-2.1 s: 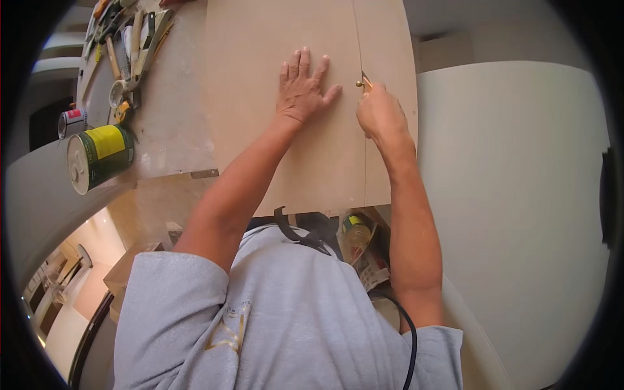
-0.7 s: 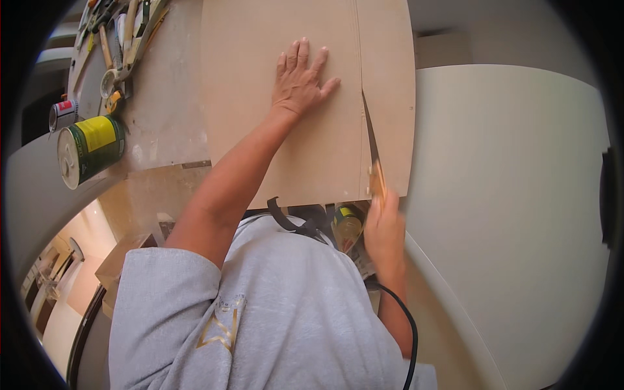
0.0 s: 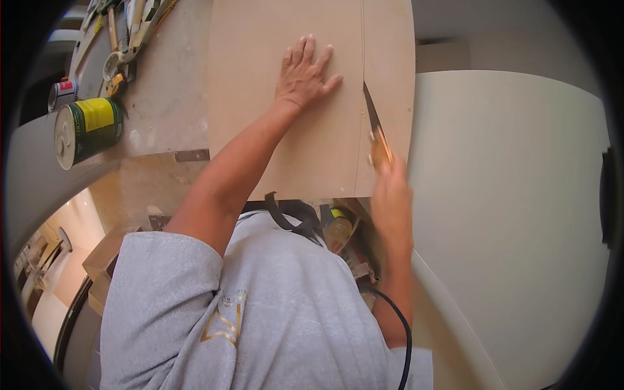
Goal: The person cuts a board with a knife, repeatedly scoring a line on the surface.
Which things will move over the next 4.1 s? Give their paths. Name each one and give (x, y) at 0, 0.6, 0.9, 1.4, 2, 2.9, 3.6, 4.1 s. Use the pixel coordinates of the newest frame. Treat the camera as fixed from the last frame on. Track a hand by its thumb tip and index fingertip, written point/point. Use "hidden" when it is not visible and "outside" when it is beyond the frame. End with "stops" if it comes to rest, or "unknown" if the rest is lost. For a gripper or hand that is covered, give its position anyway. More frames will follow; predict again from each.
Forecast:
hand saw with wooden handle: (378, 135) (381, 160) (370, 82) (373, 80) (369, 85) (377, 176) (370, 116) (371, 126)
right hand: (386, 160)/(388, 150) (383, 175)/(388, 165) (372, 90)/(376, 91) (371, 91)/(379, 90) (368, 95)/(376, 93) (377, 206)/(383, 196) (370, 138)/(376, 135) (370, 154)/(377, 150)

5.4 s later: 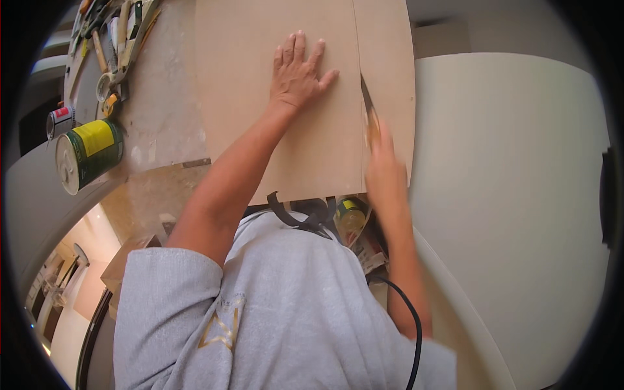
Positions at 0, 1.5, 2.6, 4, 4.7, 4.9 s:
hand saw with wooden handle: (371, 117) (378, 160) (377, 164) (366, 80) (359, 88) (380, 174)
right hand: (375, 147)/(380, 125) (382, 191)/(392, 159) (377, 198)/(389, 168) (370, 93)/(371, 72) (366, 103)/(367, 87) (382, 196)/(391, 168)

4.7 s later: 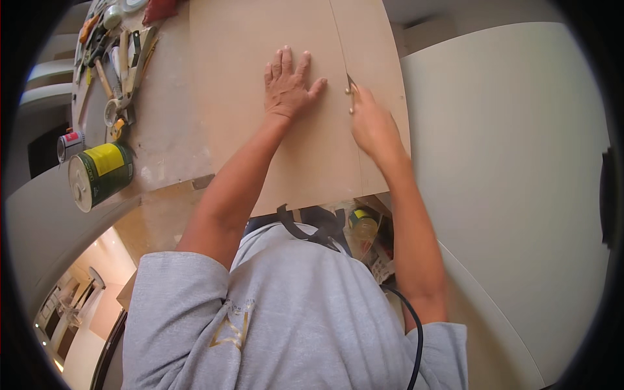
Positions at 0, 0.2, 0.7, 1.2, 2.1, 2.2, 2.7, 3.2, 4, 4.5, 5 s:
hand saw with wooden handle: (353, 91) (381, 172) (377, 165) (367, 130) (359, 87) (354, 91) (354, 85) (366, 114) (378, 168) (368, 132) (359, 110)
right hand: (361, 105)/(361, 89) (384, 194)/(391, 166) (381, 198)/(390, 166) (374, 160)/(378, 132) (364, 102)/(366, 84) (360, 107)/(362, 89) (360, 96)/(360, 78) (370, 142)/(377, 114) (386, 201)/(395, 167) (379, 163)/(380, 136) (369, 132)/(370, 109)

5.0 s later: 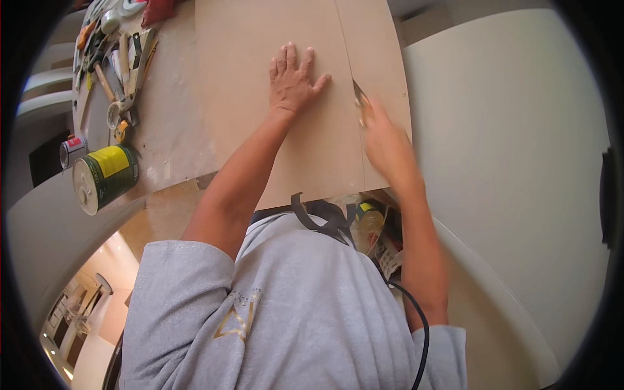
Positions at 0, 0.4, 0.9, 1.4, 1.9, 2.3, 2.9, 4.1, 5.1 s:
hand saw with wooden handle: (362, 100) (362, 84) (365, 94) (369, 134) (376, 169) (362, 126) (366, 139) (373, 169) (355, 82)
right hand: (373, 122)/(373, 100) (368, 90)/(368, 71) (373, 120)/(373, 96) (377, 167)/(382, 141) (383, 202)/(394, 169) (374, 164)/(375, 136) (377, 175)/(381, 142) (382, 202)/(390, 168) (368, 99)/(368, 83)

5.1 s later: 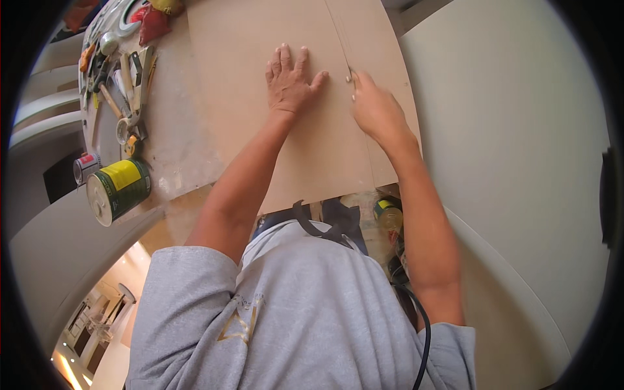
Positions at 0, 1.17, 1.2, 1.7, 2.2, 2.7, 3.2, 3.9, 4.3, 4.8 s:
hand saw with wooden handle: (352, 77) (353, 72) (352, 79) (355, 76) (355, 94) (383, 167) (357, 87) (365, 100) stops
large plywood board: (299, 80) (299, 80) (299, 80) (299, 80) (299, 80) (299, 80) (299, 80) (291, 86) (308, 97) (306, 102)
right hand: (362, 91)/(360, 75) (363, 89)/(361, 72) (362, 92)/(360, 75) (364, 86)/(360, 71) (364, 122)/(365, 101) (390, 201)/(396, 166) (366, 104)/(371, 84) (418, 151)/(415, 147) (415, 138)/(406, 136) (413, 131)/(406, 127)

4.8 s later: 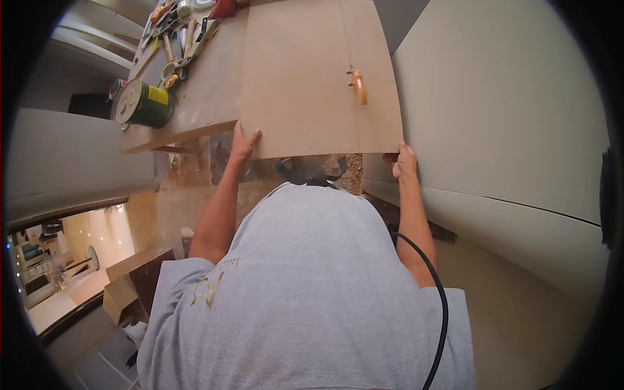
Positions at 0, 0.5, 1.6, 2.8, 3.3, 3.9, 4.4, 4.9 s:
hand saw with wooden handle: (357, 82) (357, 82) (364, 100) (362, 88) (362, 114) (362, 112) (366, 132) (369, 136)
large plywood board: (319, 73) (323, 72) (317, 60) stops
left hand: (260, 127)/(241, 116) (327, 83)/(317, 62) unknown
right hand: (401, 136)/(396, 135) (401, 143)/(398, 143) (369, 120)/(373, 116) (363, 107)/(368, 103) (362, 138)/(367, 134) (362, 134)/(367, 132) (366, 152)/(372, 151) (369, 157)/(374, 159)

